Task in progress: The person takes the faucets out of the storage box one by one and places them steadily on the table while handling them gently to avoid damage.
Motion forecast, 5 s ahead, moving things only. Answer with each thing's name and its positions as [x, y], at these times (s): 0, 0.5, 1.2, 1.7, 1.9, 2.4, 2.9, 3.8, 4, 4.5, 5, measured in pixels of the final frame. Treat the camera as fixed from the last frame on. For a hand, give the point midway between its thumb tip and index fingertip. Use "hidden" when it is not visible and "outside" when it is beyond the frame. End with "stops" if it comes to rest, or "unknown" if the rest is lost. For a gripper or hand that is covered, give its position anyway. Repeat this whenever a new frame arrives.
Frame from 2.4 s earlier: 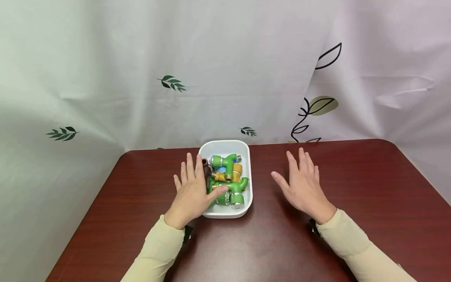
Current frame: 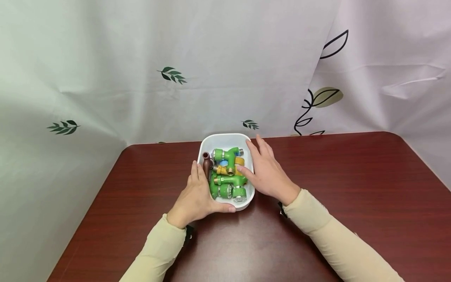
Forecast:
green faucet: [229, 156] [229, 156] [229, 156] [229, 156] [229, 156] [230, 155] [230, 156] [239, 144] [241, 142] [251, 137] [259, 137]
right hand: [240, 154] [228, 161] [222, 171] [222, 175] [223, 174] [224, 174] [224, 173] [231, 163] [233, 162] [242, 154] [250, 152]

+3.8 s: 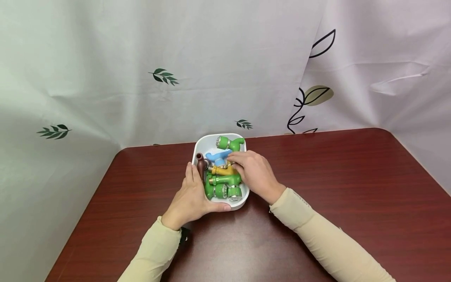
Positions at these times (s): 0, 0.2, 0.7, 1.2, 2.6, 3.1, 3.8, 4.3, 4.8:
green faucet: [232, 144] [234, 142] [244, 137] [252, 136] [261, 145] stops
right hand: [225, 163] [227, 161] [236, 154] [244, 151] [255, 157] [258, 159] [260, 161] [259, 159] [250, 153]

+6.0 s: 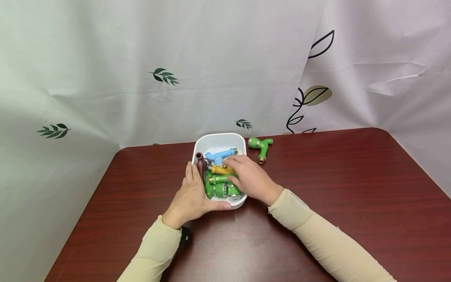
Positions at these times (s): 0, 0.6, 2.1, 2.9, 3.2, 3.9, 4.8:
green faucet: [226, 181] [226, 181] [224, 183] [225, 181] [225, 180] [230, 180] [241, 168]
right hand: [221, 171] [221, 174] [221, 181] [224, 180] [223, 180] [223, 177] [239, 164]

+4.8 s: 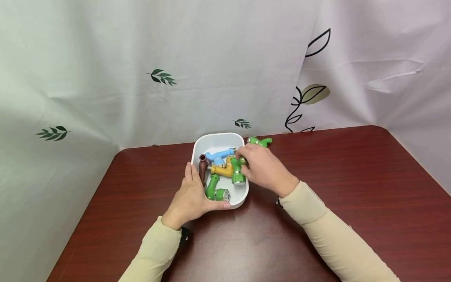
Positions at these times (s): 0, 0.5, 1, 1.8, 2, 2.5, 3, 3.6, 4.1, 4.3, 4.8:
green faucet: [238, 168] [242, 158] [256, 146] [273, 138] [276, 138] [284, 139] [287, 140] [286, 143] [283, 144] stops
right hand: [238, 163] [245, 154] [261, 142] [281, 138] [285, 137] [292, 139] [293, 141] [290, 145] [284, 150] [283, 153] [282, 156]

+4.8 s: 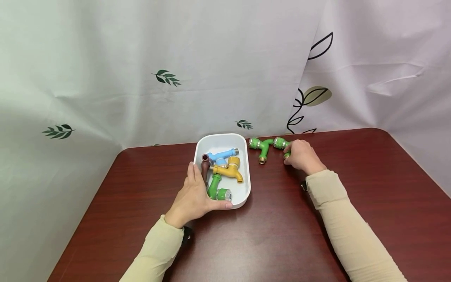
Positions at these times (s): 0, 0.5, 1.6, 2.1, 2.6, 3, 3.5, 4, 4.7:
right hand: [284, 157] [281, 160] [276, 154] [269, 147] [257, 146] [251, 148] [244, 151] [238, 156] [227, 161]

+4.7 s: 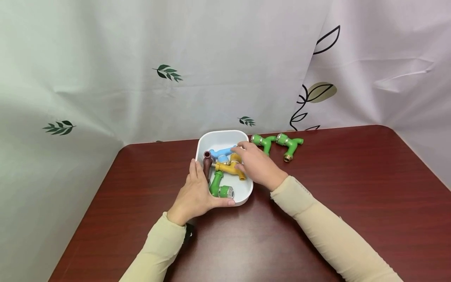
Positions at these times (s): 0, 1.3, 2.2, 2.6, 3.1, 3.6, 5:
yellow faucet: [231, 168] [230, 169] [228, 169] [228, 170] [230, 171] [229, 172] [236, 159]
right hand: [229, 159] [225, 164] [223, 167] [225, 167] [228, 168] [229, 166] [241, 157]

